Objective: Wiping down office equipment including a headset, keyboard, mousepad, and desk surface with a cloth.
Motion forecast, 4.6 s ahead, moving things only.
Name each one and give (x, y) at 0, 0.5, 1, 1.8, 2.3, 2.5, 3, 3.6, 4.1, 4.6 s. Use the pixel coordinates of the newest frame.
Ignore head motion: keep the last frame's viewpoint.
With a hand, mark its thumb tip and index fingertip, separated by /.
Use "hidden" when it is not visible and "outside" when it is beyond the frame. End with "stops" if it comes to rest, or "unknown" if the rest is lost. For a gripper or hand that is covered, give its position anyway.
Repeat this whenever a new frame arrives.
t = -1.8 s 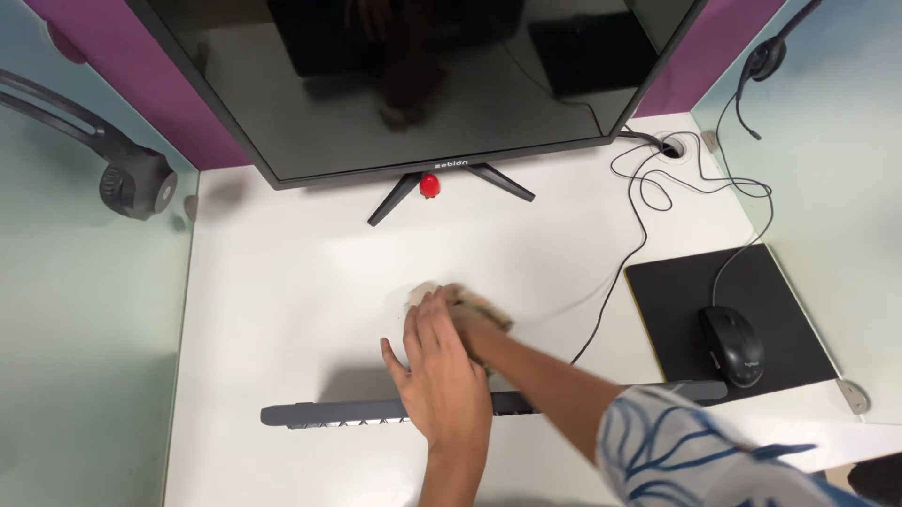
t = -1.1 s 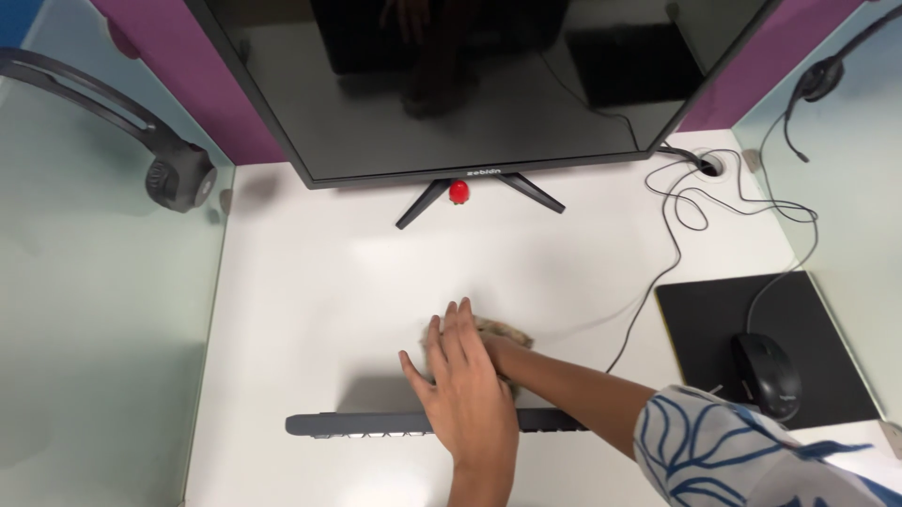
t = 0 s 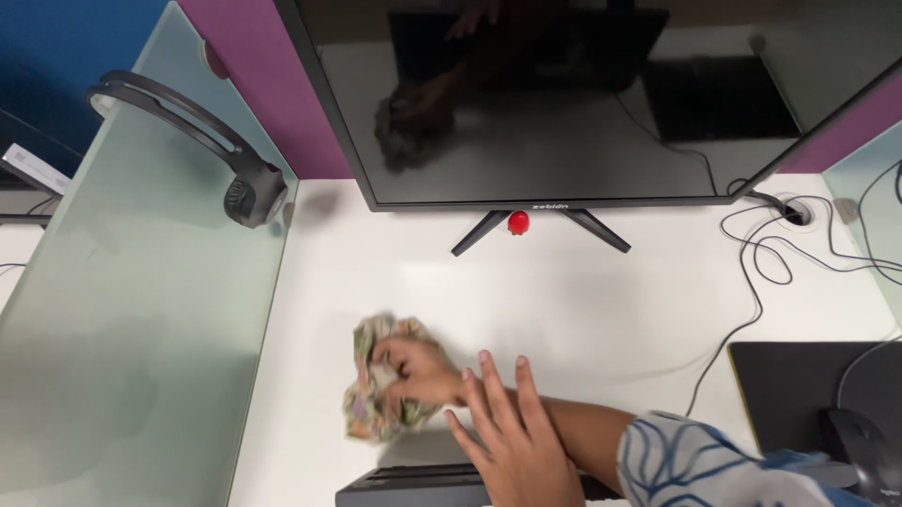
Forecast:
crumpled beige patterned cloth: (383, 377) (449, 362) (519, 319) (508, 373) (599, 421) (614, 361) (612, 346) (570, 299) (577, 276) (559, 299)
black Logitech keyboard: (592, 482) (582, 481) (556, 479) (557, 476) (558, 471) (555, 442) (524, 367) (525, 360) (541, 356) (542, 353)
left hand: (530, 412)/(511, 355) (517, 419)/(508, 344) (520, 425)/(517, 354) (515, 416)/(511, 350) (558, 413)/(544, 419) (575, 366)/(547, 398) (526, 285)/(509, 318) (523, 300)/(518, 299) (504, 294)/(508, 281) (465, 298)/(461, 280)
right hand: (394, 394)/(381, 363) (471, 501)/(446, 453) (480, 364)/(473, 329) (475, 394)/(474, 382) (580, 402)/(562, 383) (617, 366)/(608, 341) (612, 372)/(613, 334) (569, 301)/(581, 270) (527, 276)/(523, 248) (546, 276)/(544, 267)

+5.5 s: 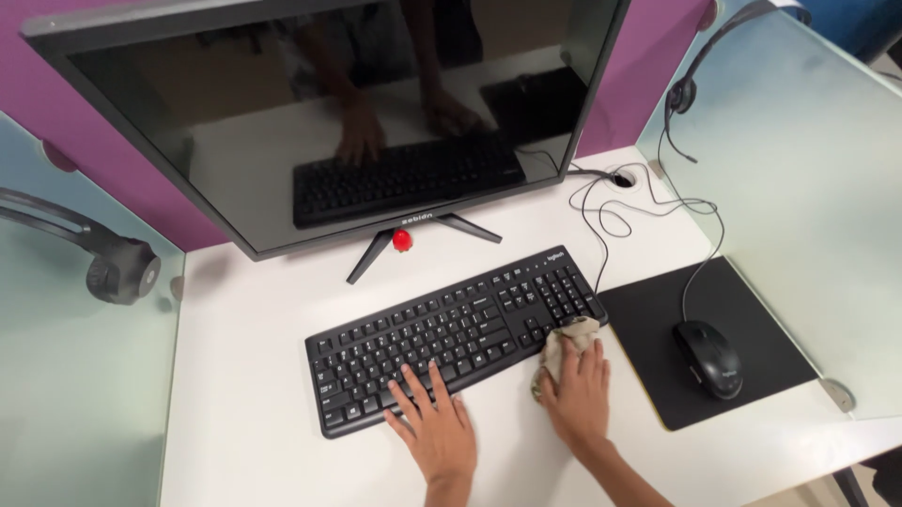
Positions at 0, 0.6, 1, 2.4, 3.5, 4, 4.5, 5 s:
crumpled beige patterned cloth: (567, 346) (579, 363) (441, 439) (475, 495) outside outside outside outside
black Logitech keyboard: (454, 339) (446, 358) stops
left hand: (458, 392)/(434, 356) (523, 439)/(512, 395) (424, 489)/(407, 449) outside/(426, 499) outside outside outside outside
right hand: (541, 374)/(565, 338) (578, 398)/(588, 350) (436, 478)/(424, 437) outside/(475, 495) outside outside outside outside

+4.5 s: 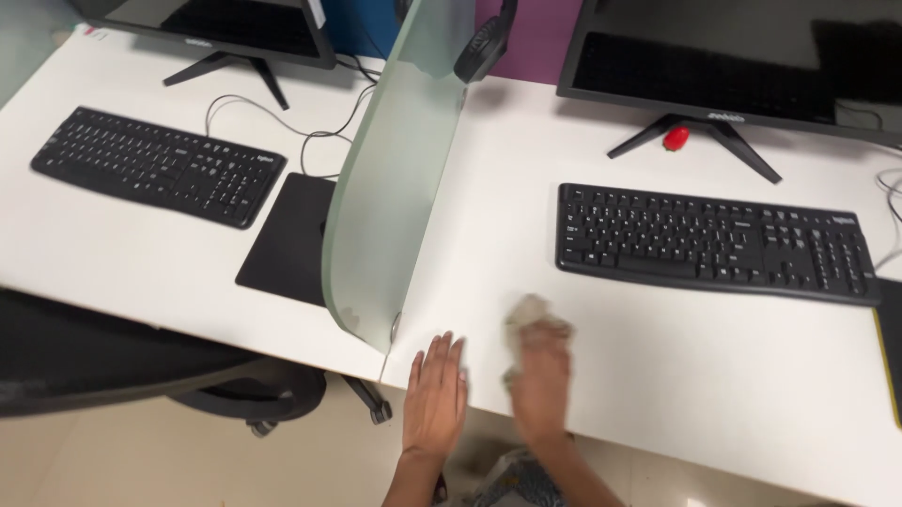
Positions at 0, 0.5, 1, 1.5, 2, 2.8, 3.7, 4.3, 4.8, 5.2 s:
crumpled beige patterned cloth: (530, 327) (587, 352) (494, 353) (651, 265) (703, 246) (725, 269) (617, 173) (606, 225) (583, 180) (642, 193)
black Logitech keyboard: (713, 242) (713, 242) (713, 242) (713, 242) (722, 260) (716, 311) (727, 329) stops
left hand: (461, 377)/(458, 343) (454, 387)/(461, 348) (473, 365)/(473, 327) (602, 276)/(595, 246) (646, 241)/(628, 214) (630, 250)/(603, 235) (563, 189)/(561, 182) (552, 181)/(555, 169) (557, 191)/(562, 175) (584, 202)/(590, 186)
right hand: (520, 380)/(526, 335) (566, 382)/(574, 345) (511, 367)/(505, 328) (666, 275)/(660, 250) (705, 232)/(702, 207) (738, 248)/(741, 234) (621, 189)/(630, 159) (580, 200)/(596, 173) (586, 204)/(598, 174) (628, 211)/(645, 192)

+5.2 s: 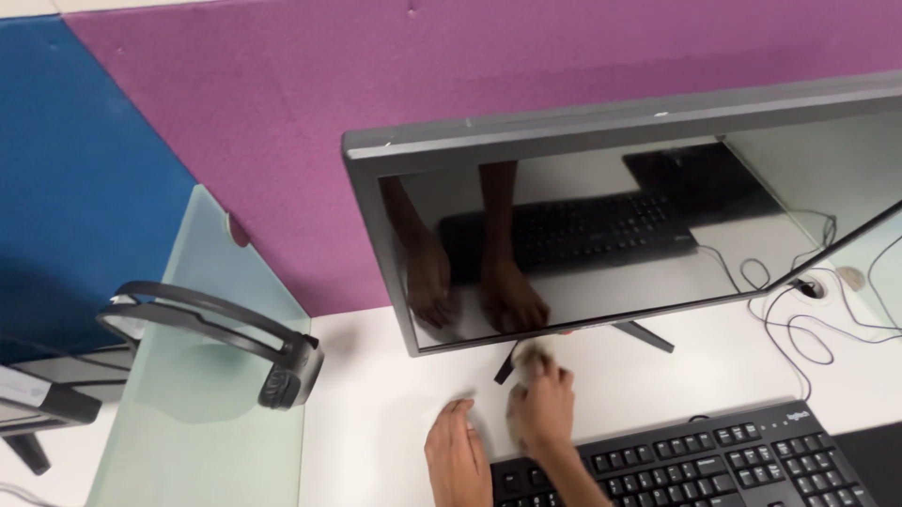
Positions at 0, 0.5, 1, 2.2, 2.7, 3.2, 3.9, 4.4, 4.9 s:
crumpled beige patterned cloth: (530, 366) (551, 363) (458, 426) (555, 379) (558, 359) (604, 381) (554, 385) (562, 378) (549, 402)
small red toy: (565, 332) (565, 332) (565, 332) (536, 351) (516, 367) (555, 363) (597, 337) stops
left hand: (467, 429)/(466, 402) (478, 425)/(479, 399) (414, 442)/(410, 415) (536, 363)/(524, 342) (513, 376)/(503, 353) (546, 377)/(545, 358) (540, 370)/(537, 352) (480, 425)/(485, 406) (440, 470)/(446, 450)
right hand: (523, 396)/(532, 362) (547, 379)/(551, 339) (471, 437)/(464, 402) (555, 357)/(569, 328) (558, 378)/(553, 340) (600, 395)/(602, 357) (561, 427)/(557, 385) (566, 417)/(559, 381) (556, 444)/(542, 397)

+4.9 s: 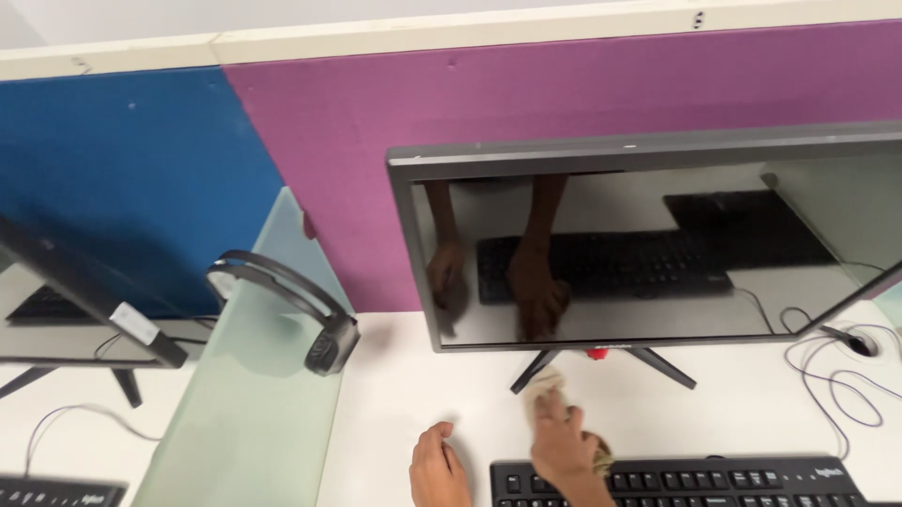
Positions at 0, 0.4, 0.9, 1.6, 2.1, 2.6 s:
crumpled beige patterned cloth: (547, 401) (473, 393) (565, 387) (437, 321) (377, 304) hidden
left hand: (439, 443)/(447, 427) (418, 447)/(424, 425) (433, 421)/(439, 397) (360, 401)/(345, 370) (359, 397)/(338, 368) (383, 453)/(363, 428)
right hand: (547, 439)/(542, 396) (478, 421)/(469, 385) (521, 349)/(542, 335) (429, 354)/(437, 318) (370, 350)/(370, 329) (402, 441)/(389, 423)

